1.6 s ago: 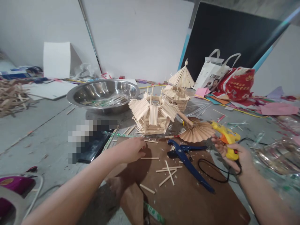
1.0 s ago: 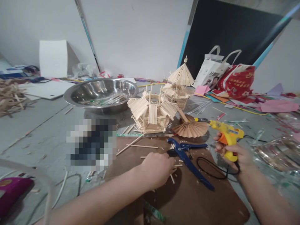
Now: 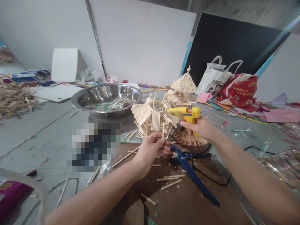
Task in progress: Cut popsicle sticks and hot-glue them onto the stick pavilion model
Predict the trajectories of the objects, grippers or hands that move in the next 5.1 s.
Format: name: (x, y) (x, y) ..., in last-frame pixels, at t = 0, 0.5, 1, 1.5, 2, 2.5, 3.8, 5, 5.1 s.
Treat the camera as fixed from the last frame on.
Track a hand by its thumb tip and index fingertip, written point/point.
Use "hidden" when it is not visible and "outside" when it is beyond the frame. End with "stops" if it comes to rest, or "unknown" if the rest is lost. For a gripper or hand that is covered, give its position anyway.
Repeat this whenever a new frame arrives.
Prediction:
yellow hot glue gun: (187, 114) (185, 114) (184, 115) (185, 115) (185, 114) (184, 115) (207, 122) stops
short wooden stick: (164, 131) (165, 127) (161, 123) (161, 122) (161, 122) (161, 122) (167, 171) stops
short wooden stick: (168, 179) (168, 179) (168, 179) (168, 179) (168, 179) (168, 179) (168, 179) (166, 125) (166, 126)
long wooden stick: (127, 156) (127, 156) (127, 156) hidden hidden hidden (154, 164) (150, 168) (150, 168)
left hand: (168, 138)/(166, 139) (166, 134)/(166, 137) (164, 131)/(166, 132) (163, 132)/(166, 131) (163, 132)/(167, 131) (164, 130)/(167, 132) (162, 174)/(160, 173) (168, 135)/(167, 135) (168, 135)/(167, 137)
right hand: (181, 124)/(182, 125) (179, 123)/(182, 125) (178, 124)/(181, 126) (179, 124)/(181, 125) (178, 123)/(180, 124) (178, 123)/(179, 125) (198, 130)/(196, 129) stops

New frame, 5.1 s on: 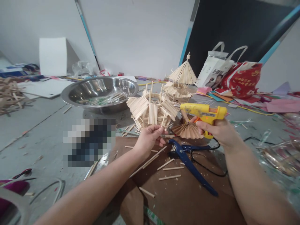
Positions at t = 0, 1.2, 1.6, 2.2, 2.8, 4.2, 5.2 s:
yellow hot glue gun: (206, 113) (185, 109) (181, 108) (180, 109) (179, 109) (180, 115) (182, 109)
short wooden stick: (164, 120) (158, 117) (158, 116) (158, 117) (159, 118) (161, 126) (158, 115)
left hand: (166, 129)/(164, 131) (162, 125)/(162, 128) (163, 126)/(161, 129) (163, 126)/(161, 129) (163, 127)/(161, 130) (165, 129)/(162, 132) (162, 124)/(161, 128)
right hand: (196, 123)/(194, 121) (178, 118)/(181, 122) (174, 117)/(172, 114) (173, 117)/(173, 114) (173, 117)/(173, 113) (175, 125)/(173, 120) (175, 117)/(175, 116)

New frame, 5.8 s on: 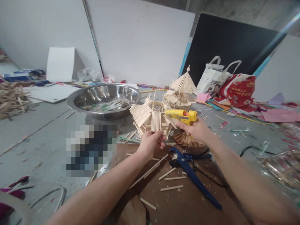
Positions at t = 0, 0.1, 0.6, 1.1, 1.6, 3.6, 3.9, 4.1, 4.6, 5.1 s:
yellow hot glue gun: (184, 116) (182, 116) (184, 117) (183, 118) (184, 119) hidden (199, 123) (200, 123) (186, 118) (183, 118)
short wooden stick: (175, 178) (175, 178) (175, 178) (175, 178) (175, 178) (178, 180) (176, 157) (174, 142) (165, 131) (163, 127)
left hand: (164, 131)/(163, 135) (164, 131)/(163, 135) (164, 131)/(163, 135) (164, 131)/(163, 135) (163, 132)/(162, 135) (169, 181)/(171, 180) unknown

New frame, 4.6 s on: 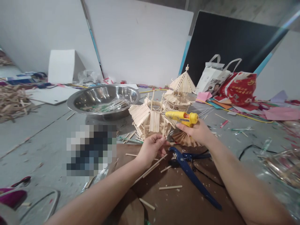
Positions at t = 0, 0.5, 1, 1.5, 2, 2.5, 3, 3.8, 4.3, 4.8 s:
yellow hot glue gun: (185, 118) (182, 118) (182, 118) (183, 118) (183, 126) (182, 126) (187, 122) (183, 119) stops
short wooden stick: (164, 131) (162, 127) (161, 123) (161, 123) (163, 132) (163, 132) (162, 128) (160, 122) stops
left hand: (167, 138)/(165, 141) (165, 134)/(163, 138) (165, 133)/(164, 136) (164, 131)/(164, 136) (168, 135)/(166, 140) (167, 135)/(165, 139) (166, 134)/(165, 138) (164, 131)/(163, 135) stops
right hand: (177, 126)/(176, 122) (175, 125)/(174, 121) (175, 125)/(174, 122) (176, 126)/(175, 122) (178, 135)/(177, 130) (176, 134)/(177, 129) (180, 131)/(178, 127) (176, 127)/(176, 123) stops

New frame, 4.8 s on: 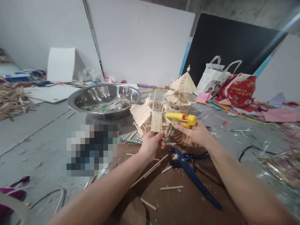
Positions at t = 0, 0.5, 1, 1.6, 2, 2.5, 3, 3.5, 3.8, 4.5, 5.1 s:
yellow hot glue gun: (184, 119) (183, 120) (186, 119) (204, 119) (203, 120) (203, 121) (199, 121) (195, 123) (191, 123) (187, 119) (184, 119)
short wooden stick: (172, 187) (172, 187) (172, 187) (172, 187) (174, 183) (175, 139) (163, 123) stops
left hand: (166, 131)/(165, 134) (165, 131)/(164, 133) (167, 138)/(165, 136) (165, 183)/(167, 186) (164, 186)/(165, 187) (172, 148)/(170, 153) (167, 133)/(166, 138) stops
right hand: (177, 127)/(176, 125) (177, 127)/(176, 125) (179, 126)/(178, 124) (194, 126)/(193, 127) (194, 129)/(192, 128) (193, 128)/(192, 128) (190, 129)/(189, 129) (186, 131)/(186, 130) (183, 130)/(183, 130) (179, 127)/(178, 123) (177, 125)/(177, 122)

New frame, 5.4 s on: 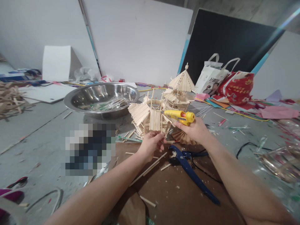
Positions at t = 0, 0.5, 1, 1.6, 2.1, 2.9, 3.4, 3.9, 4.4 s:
yellow hot glue gun: (182, 117) (184, 123) (182, 125) (188, 121) (185, 118) (183, 118) (183, 118) (183, 119) (202, 123)
short wooden stick: (162, 123) (164, 133) (165, 133) (163, 127) (162, 122) stops
left hand: (166, 133)/(164, 137) (169, 138)/(166, 142) (169, 139)/(166, 143) (167, 135)/(165, 140) (165, 131)/(164, 135) (165, 131)/(165, 136) (165, 131)/(164, 135) (166, 132)/(164, 133) (172, 151)/(169, 156)
right hand: (175, 124)/(176, 121) (177, 131)/(178, 127) (177, 133)/(179, 130) (182, 130)/(180, 126) (177, 126)/(176, 121) (176, 124)/(175, 123) (176, 126)/(175, 122) (176, 126)/(176, 123) (192, 132)/(190, 125)

